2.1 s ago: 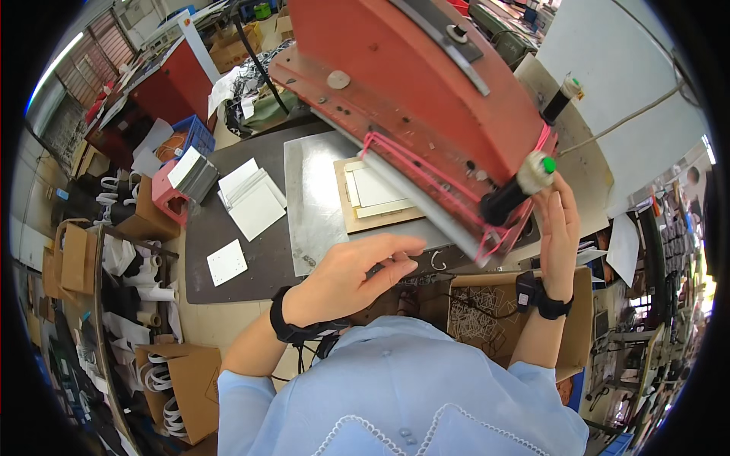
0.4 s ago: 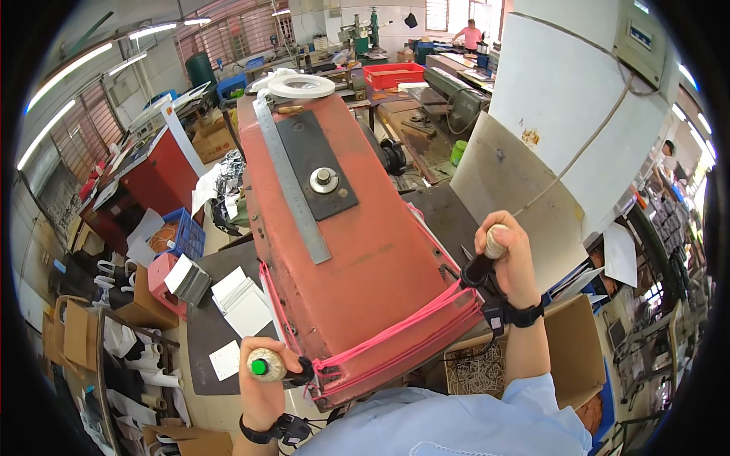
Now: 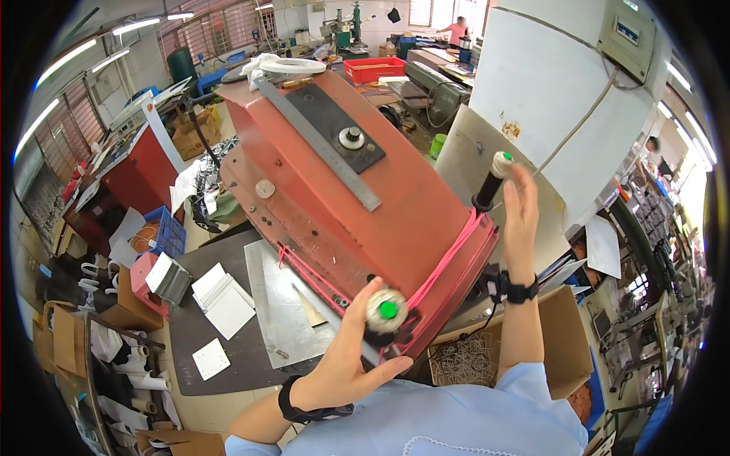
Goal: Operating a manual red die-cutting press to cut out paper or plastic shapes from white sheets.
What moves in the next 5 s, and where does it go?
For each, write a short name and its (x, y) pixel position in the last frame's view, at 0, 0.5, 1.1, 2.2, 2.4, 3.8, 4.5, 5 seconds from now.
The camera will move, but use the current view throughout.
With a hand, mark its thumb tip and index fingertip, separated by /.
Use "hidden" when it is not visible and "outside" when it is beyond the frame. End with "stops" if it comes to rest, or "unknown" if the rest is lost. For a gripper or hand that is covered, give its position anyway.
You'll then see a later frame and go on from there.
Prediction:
red press swing head: (359, 199) (366, 180) (353, 166) stops
white sheet: (333, 278) (333, 278) (335, 276) (324, 274) (315, 294) (213, 367) stops
white sheet: (230, 312) (230, 312) (230, 312) (230, 312) (230, 312) (235, 314) (349, 336) (337, 275)
left hand: (406, 359)/(377, 284) (314, 320)/(308, 299) (324, 316)/(316, 293) (322, 314)/(308, 290) (314, 302)/(303, 281) (218, 317)/(206, 320) (315, 334)/(317, 322) (315, 305)/(312, 288)
right hand: (514, 185)/(515, 168) (503, 189)/(483, 182) (362, 271)/(368, 264) (345, 276)/(345, 266) (346, 294)/(343, 285) (518, 342)/(526, 330) (373, 325)/(372, 326) (354, 267)/(360, 267)

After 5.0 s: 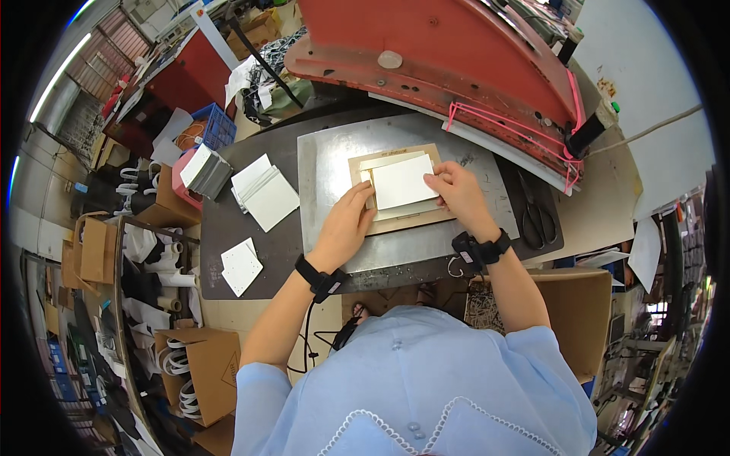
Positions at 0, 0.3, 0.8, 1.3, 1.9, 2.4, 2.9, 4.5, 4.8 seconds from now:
red press swing head: (443, 68) (443, 68) (443, 68) (443, 68) (443, 68) (445, 60) (449, 84) (392, 143) (421, 121)
left hand: (373, 211)/(373, 191) (370, 209)/(373, 188) (380, 207)/(377, 180) (379, 207)/(378, 179) (361, 199)/(355, 169) (348, 245)/(354, 235) (419, 295)/(433, 274) (223, 281)/(271, 252) (419, 335)/(400, 209)
right hand: (427, 177)/(431, 179) (425, 176)/(429, 179) (427, 180)/(430, 173) (428, 186)/(428, 178) (452, 179)/(453, 154) (579, 114)/(589, 108) (550, 198)/(575, 161) (579, 175)/(563, 163) (614, 128)/(601, 112)

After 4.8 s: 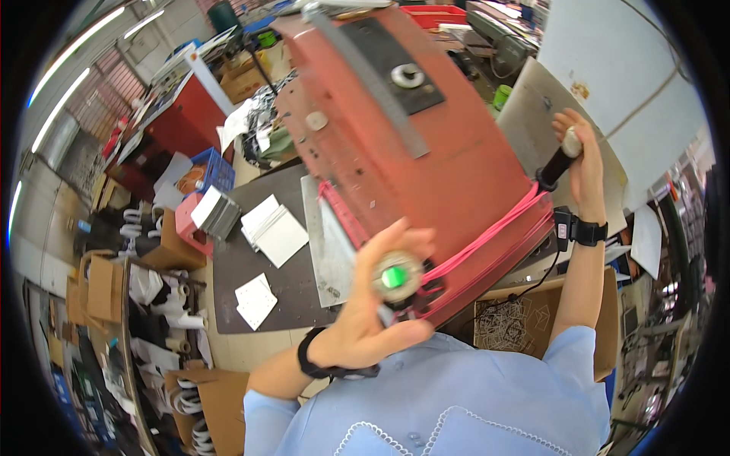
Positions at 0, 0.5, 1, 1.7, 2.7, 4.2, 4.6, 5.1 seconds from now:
red press swing head: (411, 154) (430, 127) (428, 103) stops
white sheet: (398, 212) (398, 212) (398, 212) (394, 212) (270, 292) (257, 304) stops
white sheet: (283, 239) (283, 239) (283, 239) (283, 239) (283, 239) (379, 260) (424, 225) (399, 211)
left hand: (427, 327)/(400, 227) (393, 258)/(380, 223) (388, 261)/(379, 226) (393, 263)/(381, 226) (266, 280)/(267, 273) (350, 257)/(353, 260) (368, 254)/(366, 242) (373, 234)/(372, 218)
right hand: (581, 129)/(568, 117) (541, 183)/(546, 159) (484, 194)/(486, 179) (415, 206)/(424, 200) (508, 255)/(503, 248) (410, 255)/(401, 252) (452, 223)/(446, 226) (424, 211)/(421, 196)

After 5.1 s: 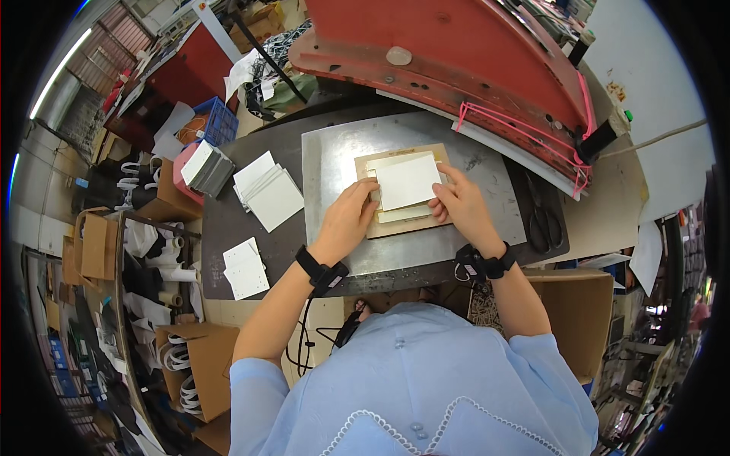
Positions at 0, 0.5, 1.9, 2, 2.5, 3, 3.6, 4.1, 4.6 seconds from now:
red press swing head: (451, 68) (451, 68) (453, 64) (451, 62) (452, 97) (433, 144) (393, 157) (408, 143) (440, 100)
white sheet: (408, 182) (409, 184) (390, 214) stops
left hand: (376, 205)/(377, 187) (384, 204)/(384, 182) (349, 247)/(356, 233) (368, 268)/(376, 254) (439, 301)/(457, 277) (317, 305)/(366, 235) (249, 283)/(279, 247) (283, 289)/(313, 257) (451, 293)/(454, 224)
right hand: (436, 186)/(434, 168) (434, 191)/(437, 172) (596, 118)/(603, 114) (592, 120)/(600, 114) (577, 221)/(587, 182) (624, 150)/(607, 126) (591, 185)/(573, 171) (609, 168)/(588, 146) (621, 186)/(595, 150)

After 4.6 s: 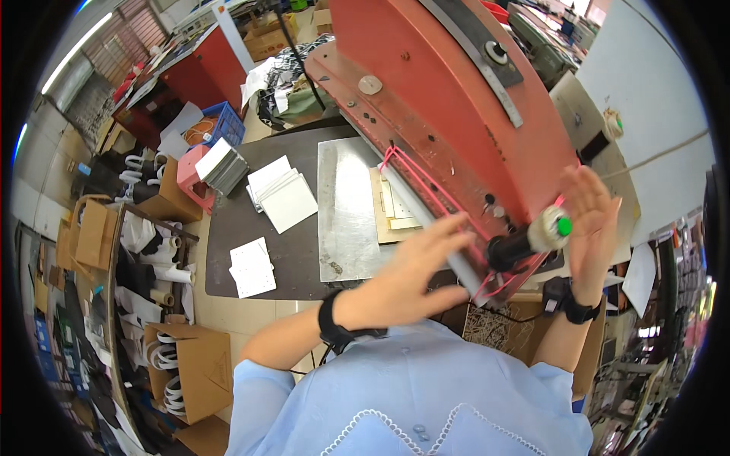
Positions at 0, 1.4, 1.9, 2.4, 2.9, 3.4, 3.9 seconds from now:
red press swing head: (451, 120) (463, 89) stops
white sheet: (401, 205) (405, 217) (416, 266) (390, 262) (265, 229) (263, 261) (235, 263)
thin white offcut strip: hidden hidden hidden (417, 262) (421, 297) hidden hidden
left hand: (457, 290)/(463, 227) (396, 224)/(382, 182) (406, 270)/(404, 221) (384, 271)/(386, 225) (244, 223)/(245, 198) (270, 291)/(248, 239) (279, 226)/(261, 196)
right hand: (609, 195)/(586, 166) (436, 216)/(437, 210) (449, 234)/(442, 236) (437, 269)/(438, 262) (456, 287)/(456, 285) (567, 320)/(572, 312) (488, 273)/(490, 259)

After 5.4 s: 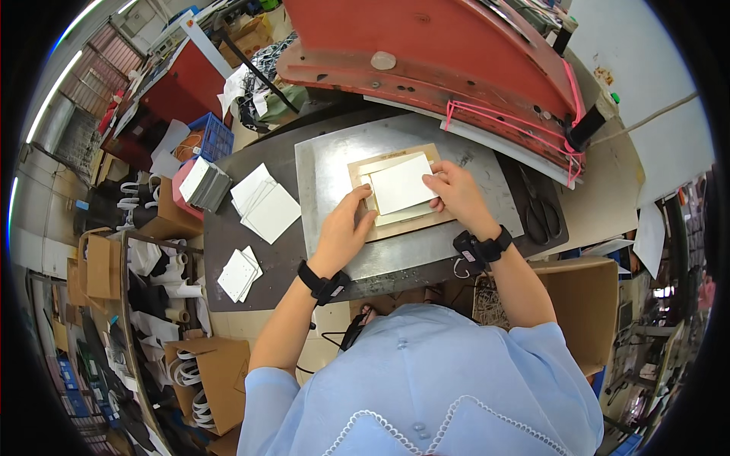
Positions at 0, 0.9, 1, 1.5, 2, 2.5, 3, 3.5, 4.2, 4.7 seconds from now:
red press swing head: (436, 66) (436, 66) (436, 66) (436, 66) (436, 66) (442, 55) (444, 91) (405, 137) (382, 156) (412, 133)
left hand: (374, 213)/(369, 193) (383, 211)/(377, 185) (381, 211)/(377, 186) (382, 209)/(377, 185) (338, 212)/(328, 183) (377, 290)/(381, 276) (434, 295)/(449, 262) (254, 298)/(331, 251) (249, 288)/(285, 271) (362, 352)/(361, 248)
right hand: (427, 177)/(427, 176) (425, 190)/(424, 174) (425, 193)/(423, 178) (424, 194)/(419, 172) (516, 143)/(537, 116) (576, 113)/(588, 105) (562, 216)/(574, 180) (615, 145)/(595, 120) (579, 169)/(560, 162) (610, 128)/(585, 119)

